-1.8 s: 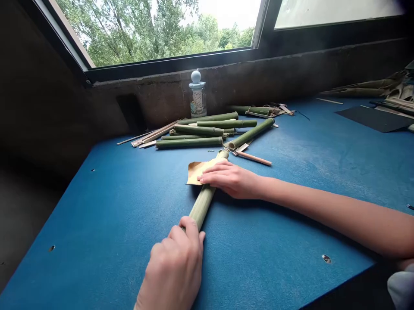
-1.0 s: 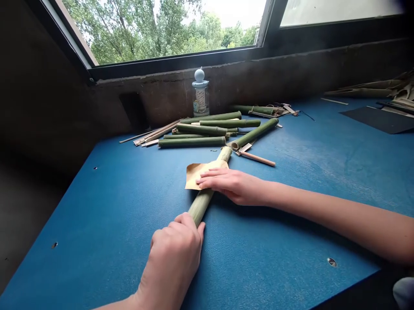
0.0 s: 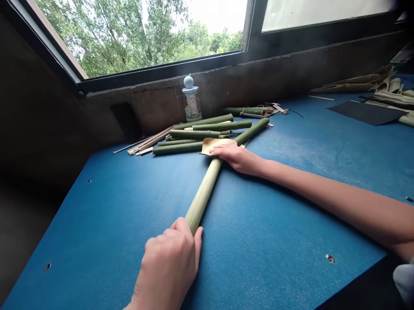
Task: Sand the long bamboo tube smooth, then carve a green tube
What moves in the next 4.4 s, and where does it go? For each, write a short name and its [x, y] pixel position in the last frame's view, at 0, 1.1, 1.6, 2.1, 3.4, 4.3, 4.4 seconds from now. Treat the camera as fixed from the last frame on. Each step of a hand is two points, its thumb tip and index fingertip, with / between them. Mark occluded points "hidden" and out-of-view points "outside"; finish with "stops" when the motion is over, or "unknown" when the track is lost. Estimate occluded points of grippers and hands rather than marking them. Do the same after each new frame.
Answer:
long pale green bamboo tube: [200, 202] [200, 203] [200, 204] [200, 204] [198, 210] [193, 192] [189, 193]
yellow sandpaper sheet: [216, 146] [213, 148] [213, 149] [214, 148] [196, 183] [207, 151] [202, 159]
left hand: [192, 230]/[176, 245] [193, 231]/[177, 243] [194, 231]/[178, 243] [194, 231]/[178, 243] [196, 232]/[180, 245] [189, 209]/[169, 217] [188, 207]/[169, 217]
right hand: [218, 165]/[204, 166] [216, 163]/[206, 162] [218, 160]/[207, 161] [215, 162]/[205, 161] [209, 194]/[195, 196] [211, 165]/[200, 162] [207, 171]/[196, 169]

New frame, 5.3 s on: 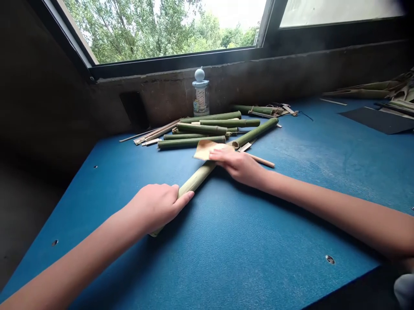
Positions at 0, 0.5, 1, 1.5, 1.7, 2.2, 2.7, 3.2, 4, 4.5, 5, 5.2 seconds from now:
yellow sandpaper sheet: [211, 151] [208, 153] [197, 174] [199, 171] [219, 144] [211, 153] [218, 147] [211, 152] [197, 169] [197, 168] [200, 164] [205, 157]
right hand: [218, 162]/[205, 157] [216, 167]/[205, 162] [212, 178]/[200, 174] [211, 181]/[200, 177] [222, 157]/[214, 155] [218, 166]/[208, 164] [220, 159]/[212, 157] [215, 163]/[207, 161] [209, 179]/[197, 176] [210, 180]/[197, 176] [211, 175]/[199, 172] [213, 169]/[201, 166]

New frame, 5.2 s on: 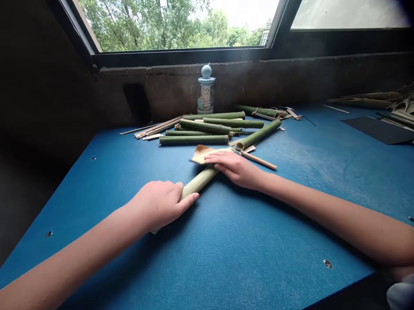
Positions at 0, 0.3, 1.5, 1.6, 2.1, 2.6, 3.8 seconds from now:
yellow sandpaper sheet: [208, 155] [200, 168] [219, 146] [218, 147] [221, 145] [211, 157] [196, 174]
right hand: [216, 168]/[204, 164] [212, 182]/[199, 176] [219, 160]/[208, 156] [220, 159]/[210, 155] [221, 158]/[212, 155] [217, 171]/[204, 165] [211, 193]/[192, 187]

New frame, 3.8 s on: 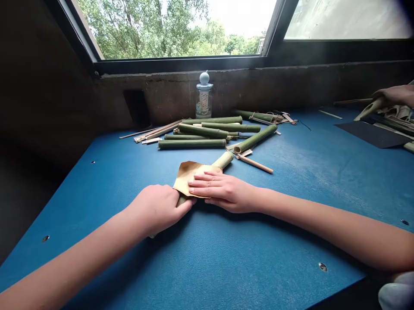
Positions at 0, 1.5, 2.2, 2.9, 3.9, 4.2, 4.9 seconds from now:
long pale green bamboo tube: [193, 189] [199, 203] [208, 203] [209, 197] stops
yellow sandpaper sheet: [194, 178] [193, 183] [220, 167] [229, 147] [218, 159] [224, 153] [214, 166]
left hand: [194, 199]/[174, 211] [196, 219]/[172, 228] [205, 222]/[185, 228] [206, 212]/[184, 222] stops
right hand: [209, 197]/[190, 191] [202, 197]/[190, 193] [213, 175]/[231, 179] [223, 149]/[240, 156] [214, 169]/[233, 170] [218, 163]/[237, 165] [210, 181]/[231, 181]

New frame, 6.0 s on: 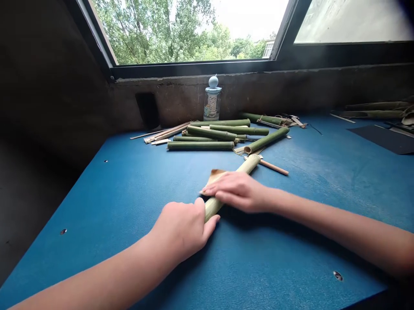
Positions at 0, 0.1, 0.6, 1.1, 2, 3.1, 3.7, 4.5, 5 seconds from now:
long pale green bamboo tube: [218, 200] [218, 201] [218, 201] [217, 198] [218, 199] [209, 195] [213, 189] [208, 182] [209, 181]
yellow sandpaper sheet: [217, 182] [213, 185] [212, 185] [222, 173] [242, 153] [216, 169] [229, 155] [212, 171] [219, 162]
left hand: [215, 216]/[197, 217] [214, 216]/[195, 219] [213, 216]/[192, 222] [212, 213]/[191, 222] [213, 214]/[191, 222] [206, 208]/[180, 225] [207, 207]/[189, 208] [201, 193]/[182, 204] [202, 194]/[183, 203]
right hand: [219, 194]/[206, 193] [218, 196]/[204, 195] [215, 199]/[203, 200] [223, 184]/[213, 185] [241, 141]/[249, 154] [223, 185]/[207, 175] [229, 161]/[219, 158] [222, 180]/[208, 172] [228, 173]/[215, 167]

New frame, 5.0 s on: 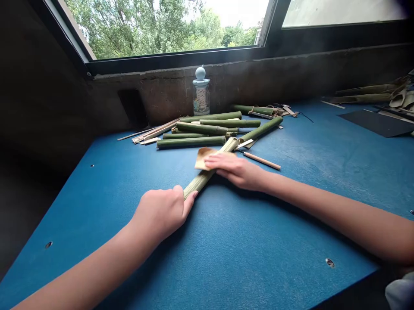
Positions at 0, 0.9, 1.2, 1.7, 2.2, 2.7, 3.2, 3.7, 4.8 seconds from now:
long pale green bamboo tube: [201, 180] [200, 180] [205, 176] [206, 172] [205, 174] [205, 174] [190, 165] hidden [158, 215]
yellow sandpaper sheet: [210, 159] [200, 164] [213, 152] [196, 179] [206, 172] [201, 196] [213, 148] [206, 164] [202, 174]
left hand: [193, 194]/[175, 204] [195, 192]/[179, 199] [192, 205]/[175, 206] [192, 206]/[174, 204] [193, 204]/[174, 208] [190, 205]/[174, 205] [170, 194]/[155, 192] unknown
right hand: [219, 170]/[205, 165] [208, 178]/[195, 172] [214, 160]/[203, 158] [204, 199]/[185, 197] [202, 198]/[190, 188] [201, 214]/[184, 204] [217, 163]/[203, 156] [210, 170]/[197, 157] [204, 195]/[190, 186]

